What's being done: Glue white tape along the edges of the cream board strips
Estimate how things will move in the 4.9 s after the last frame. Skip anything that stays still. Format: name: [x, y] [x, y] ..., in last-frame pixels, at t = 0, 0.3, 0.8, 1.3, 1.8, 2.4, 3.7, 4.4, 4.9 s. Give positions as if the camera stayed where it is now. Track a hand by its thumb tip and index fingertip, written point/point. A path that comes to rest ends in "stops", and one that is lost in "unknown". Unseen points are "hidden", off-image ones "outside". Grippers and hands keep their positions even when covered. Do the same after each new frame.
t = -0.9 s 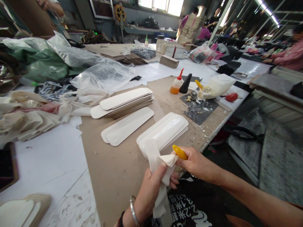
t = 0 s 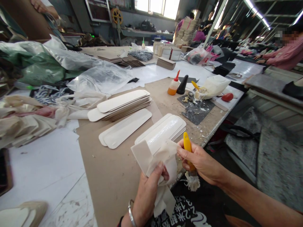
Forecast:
yellow-handled glue brush: [189, 158] [201, 149] [188, 162] [180, 137] [153, 136] [152, 136] [176, 115] [180, 112] [182, 117]
bunch of white tape strips: [155, 172] [153, 167] [157, 171] [180, 181] [173, 174] [170, 171] hidden hidden [167, 165]
single white tape strip: [169, 154] [184, 158] [179, 181] [179, 153] [165, 147] [164, 145] [158, 137] [160, 137] [162, 135]
left hand: [163, 162]/[167, 170] [162, 160]/[164, 173] [172, 172]/[169, 178] [168, 177]/[171, 173] [161, 169]/[163, 166] [157, 165]/[159, 164] unknown
right hand: [176, 148]/[180, 151] [187, 139]/[190, 144] [176, 169]/[184, 175] [168, 143]/[177, 147] [149, 142]/[154, 142] [148, 142]/[152, 142] [175, 120]/[175, 120] [179, 116]/[181, 116] [178, 117]/[181, 120]

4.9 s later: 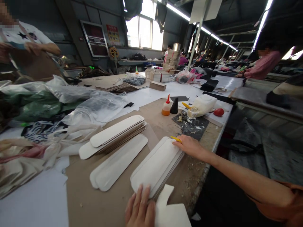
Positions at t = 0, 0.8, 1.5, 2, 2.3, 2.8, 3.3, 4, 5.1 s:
yellow-handled glue brush: [178, 140] [177, 137] [174, 138] [180, 140] [188, 146] [195, 148] [193, 149] [190, 150] [167, 120]
bunch of white tape strips: [168, 209] [133, 219] [123, 203] [115, 212] [115, 214] [122, 226] [118, 224] [115, 209] [64, 210]
cream board strip: [158, 165] [159, 164] [156, 168] [153, 173] [156, 173] [162, 171] [159, 168] [153, 170] [130, 156]
left hand: [148, 209]/[155, 208] [136, 192]/[137, 205] [136, 188]/[133, 204] [130, 194]/[127, 207] [132, 197]/[127, 210] [126, 198]/[127, 209] [130, 196]/[125, 203] [129, 187]/[124, 202] [79, 193]/[83, 190]
right hand: [174, 141]/[178, 144] [174, 141]/[176, 142] [170, 143]/[171, 143] [172, 142]/[177, 147] [176, 144]/[181, 147] [182, 146]/[184, 149] unknown

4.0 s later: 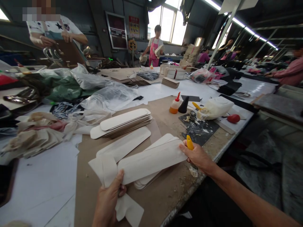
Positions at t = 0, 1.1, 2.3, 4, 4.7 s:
yellow-handled glue brush: [191, 150] [173, 117] [186, 142] [185, 183] [205, 185]
bunch of white tape strips: [113, 184] [75, 175] [143, 207] [165, 192] [173, 189]
cream board strip: [151, 161] [133, 145] stops
left hand: [127, 169]/[121, 181] [87, 164]/[91, 164] [134, 196]/[143, 184] [176, 193]/[172, 197] [176, 180]/[182, 188]
right hand: [179, 145]/[182, 150] [162, 111]/[164, 118] [179, 141]/[182, 143] [170, 200]/[169, 186] [190, 178]/[187, 177]

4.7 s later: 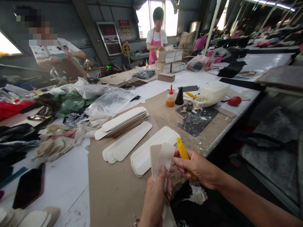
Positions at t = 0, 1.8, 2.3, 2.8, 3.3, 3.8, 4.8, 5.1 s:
yellow-handled glue brush: [187, 164] [182, 142] [175, 151] [182, 149] [188, 154] [196, 157] [166, 169] [161, 171]
bunch of white tape strips: [161, 170] [149, 149] [145, 162] [152, 167] [153, 173] [154, 176] [139, 205] [130, 200]
single white tape strip: hidden [162, 145] [156, 152] [162, 153] [166, 159] [170, 161] [168, 191] [156, 189]
right hand: [172, 158]/[174, 160] [169, 140]/[173, 150] [157, 148]/[166, 151] [165, 144]/[172, 147] [173, 146]/[181, 151] [181, 143]/[189, 148] [154, 182]/[159, 182] [151, 183]/[159, 186]

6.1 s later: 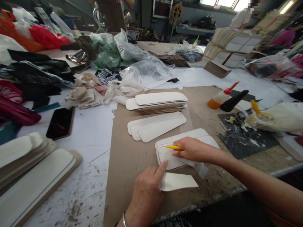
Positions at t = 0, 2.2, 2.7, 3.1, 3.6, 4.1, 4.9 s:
yellow-handled glue brush: [177, 148] [212, 138] [216, 136] [224, 144] [225, 142] [224, 144] [224, 146]
bunch of white tape strips: [175, 182] hidden hidden hidden [168, 178] [153, 169] [154, 171]
single white tape strip: [188, 162] [183, 152] [182, 151] [184, 152] [189, 152] hidden hidden
cream board strip: [188, 149] [188, 149] [188, 149] [188, 149] [188, 149] [189, 155] [191, 156]
right hand: [174, 154]/[177, 156] [209, 141]/[208, 140] [214, 139]/[215, 140] [221, 143]/[220, 147] [214, 143]/[215, 146] [217, 144]/[215, 146] [217, 146]/[214, 147]

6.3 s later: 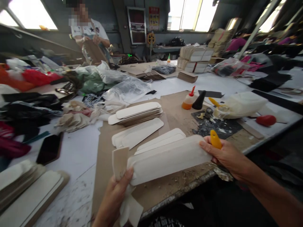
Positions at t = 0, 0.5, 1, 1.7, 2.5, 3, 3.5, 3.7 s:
yellow-handled glue brush: [218, 150] [218, 152] [217, 154] [207, 153] [203, 154] [191, 139] [188, 136] [193, 134]
bunch of white tape strips: [124, 180] [122, 189] [115, 192] [121, 176] [121, 188] [122, 183] [161, 172] [172, 166]
cream board strip: [168, 160] [170, 161] [166, 165] [160, 165] [162, 160] [158, 154] [160, 151] [161, 151]
left hand: [134, 167]/[135, 168] [130, 169]/[134, 167] [125, 172]/[129, 169] [134, 168]/[131, 170] [127, 167]/[128, 167] [128, 165]/[129, 171] [144, 170]/[154, 161] [158, 162]/[169, 160]

